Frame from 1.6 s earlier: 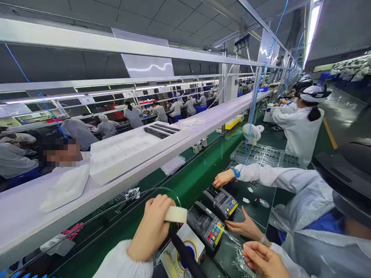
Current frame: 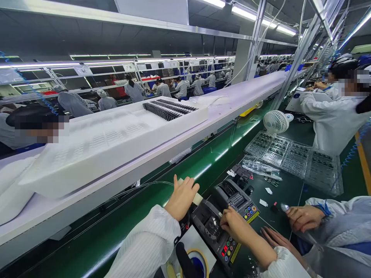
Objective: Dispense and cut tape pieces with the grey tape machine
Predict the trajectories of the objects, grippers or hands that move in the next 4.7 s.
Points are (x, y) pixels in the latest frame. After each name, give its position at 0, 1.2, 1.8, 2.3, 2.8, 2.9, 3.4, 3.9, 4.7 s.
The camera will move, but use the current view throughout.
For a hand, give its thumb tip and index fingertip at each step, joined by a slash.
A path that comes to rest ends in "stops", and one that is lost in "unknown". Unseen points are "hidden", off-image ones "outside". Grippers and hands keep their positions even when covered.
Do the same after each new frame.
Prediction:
cream-coloured roll of clear tape: (197, 199) (196, 206) (198, 206) (199, 208) (203, 210) (203, 211) (204, 211) (207, 214) (207, 217)
left hand: (180, 197)/(195, 195) (178, 201)/(193, 201) (180, 203)/(195, 201) (181, 204)/(197, 203) (186, 209)/(199, 206) (186, 210)/(200, 207) (188, 210)/(200, 208) (190, 212)/(203, 210) (191, 213)/(203, 211)
right hand: (225, 226)/(223, 231) (218, 227)/(222, 235) (220, 227)/(221, 233) (224, 232)/(222, 237) (235, 228)/(233, 223) (236, 235)/(240, 233) (236, 241)/(242, 241) unknown

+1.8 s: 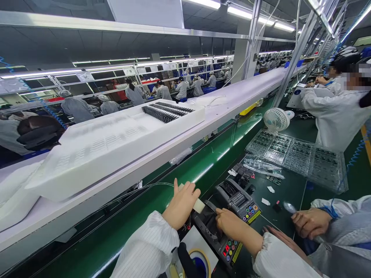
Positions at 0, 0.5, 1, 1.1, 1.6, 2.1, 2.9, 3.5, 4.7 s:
cream-coloured roll of clear tape: (198, 206) (199, 208) (203, 210) (203, 211) (204, 212) (207, 214) (207, 217) (205, 217) (215, 216)
left hand: (180, 204)/(195, 201) (181, 205)/(197, 203) (186, 209)/(199, 206) (186, 210)/(200, 207) (188, 210)/(200, 208) (190, 212)/(203, 210) (191, 214)/(203, 211) (189, 216)/(202, 213) (205, 210)/(211, 212)
right hand: (221, 227)/(222, 233) (225, 232)/(223, 237) (236, 228)/(234, 223) (238, 235)/(241, 233) (238, 241)/(244, 240) unknown

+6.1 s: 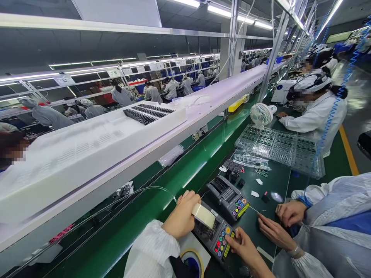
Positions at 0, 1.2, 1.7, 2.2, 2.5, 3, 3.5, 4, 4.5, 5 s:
cream-coloured roll of clear tape: (203, 216) (203, 217) (202, 217) (205, 218) (202, 221) (195, 215) (195, 202) (196, 209) (200, 213) (199, 213)
left hand: (189, 216)/(200, 212) (188, 215)/(198, 213) (187, 215)/(197, 214) (189, 215)/(200, 213) (189, 218)/(198, 216) (179, 215)/(191, 211) (185, 202)/(192, 200) (187, 211)/(192, 206) (191, 219)/(200, 211) (193, 214)/(199, 211)
right hand: (227, 233)/(238, 239) (228, 230)/(239, 236) (228, 234)/(237, 234) (229, 235)/(237, 236) (228, 234)/(237, 236) (228, 236)/(215, 234) (224, 235)/(215, 234) (208, 232)/(213, 235) (220, 231)/(212, 230) (219, 227)/(214, 231)

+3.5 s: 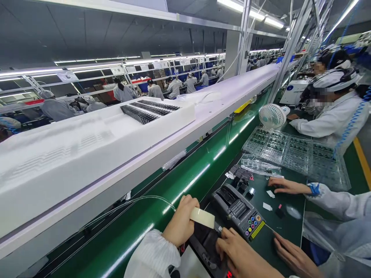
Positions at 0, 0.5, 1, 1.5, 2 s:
cream-coloured roll of clear tape: (202, 219) (202, 223) (206, 229) stops
left hand: (189, 218)/(198, 216) (190, 225)/(197, 220) (196, 236)/(206, 225) (198, 231)/(206, 227) (194, 227)/(207, 230)
right hand: (237, 261)/(225, 258) (215, 252)/(221, 256) (231, 254)/(221, 252) (230, 249)/(223, 255) (226, 241)/(229, 242)

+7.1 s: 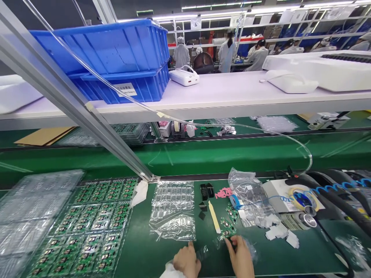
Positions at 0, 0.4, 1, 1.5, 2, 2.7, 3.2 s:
cream-coloured roll of clear tape: hidden (192, 259) (250, 254) outside (344, 150) (319, 158) (322, 161)
left hand: (195, 264)/(191, 246) (190, 263)/(190, 257) (264, 257)/(245, 245) outside (333, 142)/(342, 148) (318, 152)/(317, 157) (317, 155)/(319, 160)
right hand: (227, 240)/(230, 243) (235, 243)/(235, 248) (278, 259)/(270, 267) outside (347, 183)/(342, 189) (340, 187)/(331, 186) (350, 191)/(333, 190)

